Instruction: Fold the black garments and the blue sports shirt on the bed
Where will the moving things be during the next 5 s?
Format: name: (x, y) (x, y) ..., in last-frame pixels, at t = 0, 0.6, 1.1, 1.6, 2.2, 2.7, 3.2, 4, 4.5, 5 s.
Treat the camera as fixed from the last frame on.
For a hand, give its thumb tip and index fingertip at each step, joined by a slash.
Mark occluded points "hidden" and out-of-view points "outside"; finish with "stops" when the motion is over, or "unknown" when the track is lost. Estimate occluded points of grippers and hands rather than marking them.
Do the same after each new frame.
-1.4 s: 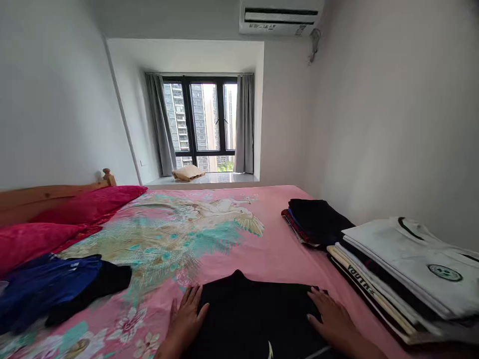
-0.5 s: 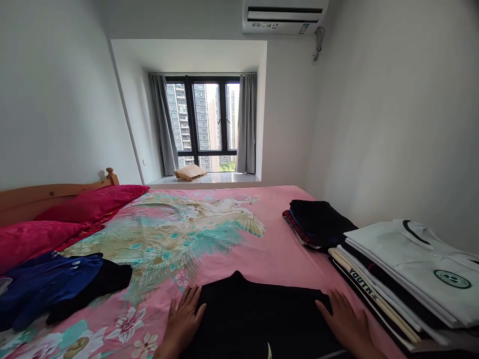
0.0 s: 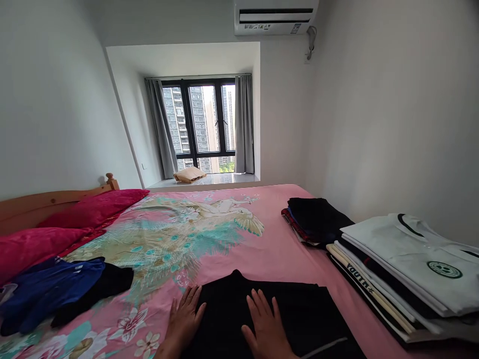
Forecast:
left hand: (203, 304)/(200, 287) (205, 300)/(202, 284) outside/(279, 326) outside/(191, 326) outside/(222, 332) outside/(214, 334) outside/(214, 336) outside/(214, 336) stops
right hand: (247, 323)/(250, 296) (314, 323)/(318, 300) (315, 324)/(320, 300) (315, 324)/(320, 300) (315, 325)/(320, 301) (224, 349)/(224, 320) (291, 299)/(297, 281) (332, 350)/(324, 318) (288, 328)/(285, 304) (307, 316)/(312, 292)

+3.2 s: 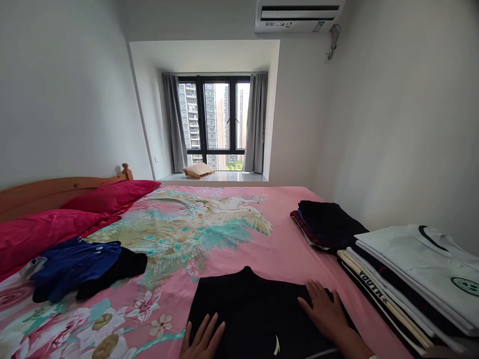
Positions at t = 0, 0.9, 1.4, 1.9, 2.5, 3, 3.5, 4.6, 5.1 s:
left hand: outside/(224, 324) (218, 357)/(224, 324) (219, 356)/(225, 323) (222, 358)/(224, 322) (298, 327)/(296, 298) (204, 286)/(198, 272) (290, 316)/(289, 292) (211, 331)/(206, 303) (210, 333)/(207, 306)
right hand: (301, 298)/(307, 282) (341, 353)/(334, 321) (297, 326)/(294, 303) (317, 317)/(321, 294) (322, 316)/(321, 296) (320, 314)/(321, 294) (321, 314)/(321, 295) (321, 316)/(321, 296) (232, 327)/(233, 302)

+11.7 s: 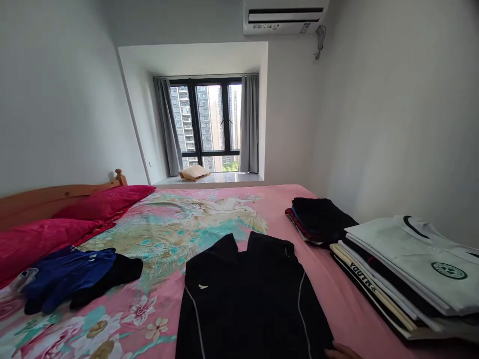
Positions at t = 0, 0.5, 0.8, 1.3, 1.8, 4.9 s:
black shorts with gray piping: (250, 299) (250, 299) (250, 299) (250, 299) (250, 299) (271, 318)

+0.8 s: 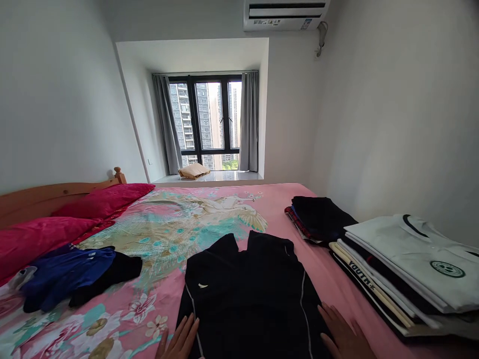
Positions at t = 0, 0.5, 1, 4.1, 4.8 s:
black shorts with gray piping: (250, 297) (250, 297) (250, 297) (270, 315) (264, 294)
right hand: (327, 336)/(322, 310) (267, 327)/(260, 304) (295, 307)/(298, 289) (337, 321)/(347, 313) (307, 273)/(314, 275)

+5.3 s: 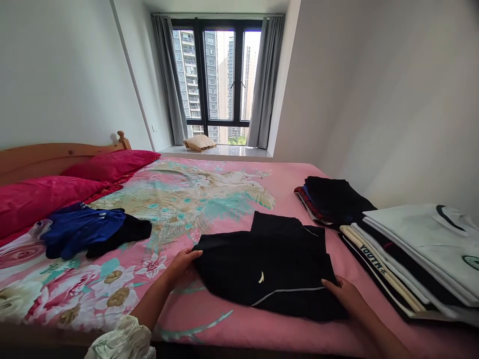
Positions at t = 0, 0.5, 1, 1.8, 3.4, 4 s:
black shorts with gray piping: (271, 267) (267, 272) (274, 279) (274, 279) hidden (266, 255)
left hand: (206, 249)/(209, 255) (200, 283)/(193, 269) (260, 308)/(268, 288) (229, 278)/(229, 258) unknown
right hand: (324, 278)/(323, 281) (330, 284)/(333, 277) (277, 302)/(268, 283) (294, 290)/(289, 270) (308, 287)/(303, 265) (308, 287)/(303, 264)

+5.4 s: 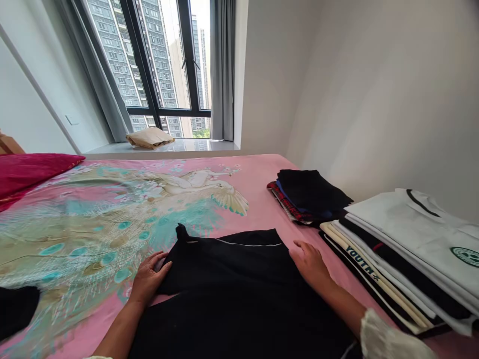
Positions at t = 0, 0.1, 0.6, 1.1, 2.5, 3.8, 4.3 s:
black shorts with gray piping: (238, 297) (238, 297) (239, 292) (234, 293) (243, 279) stops
left hand: (171, 262)/(169, 255) (170, 262)/(169, 256) (170, 261)/(169, 257) (181, 258)/(172, 262) (202, 219)/(201, 216) (217, 230)/(216, 222) (215, 237)/(212, 226)
right hand: (293, 252)/(294, 246) (281, 239)/(287, 237) (287, 229)/(287, 221) (273, 247)/(277, 235) stops

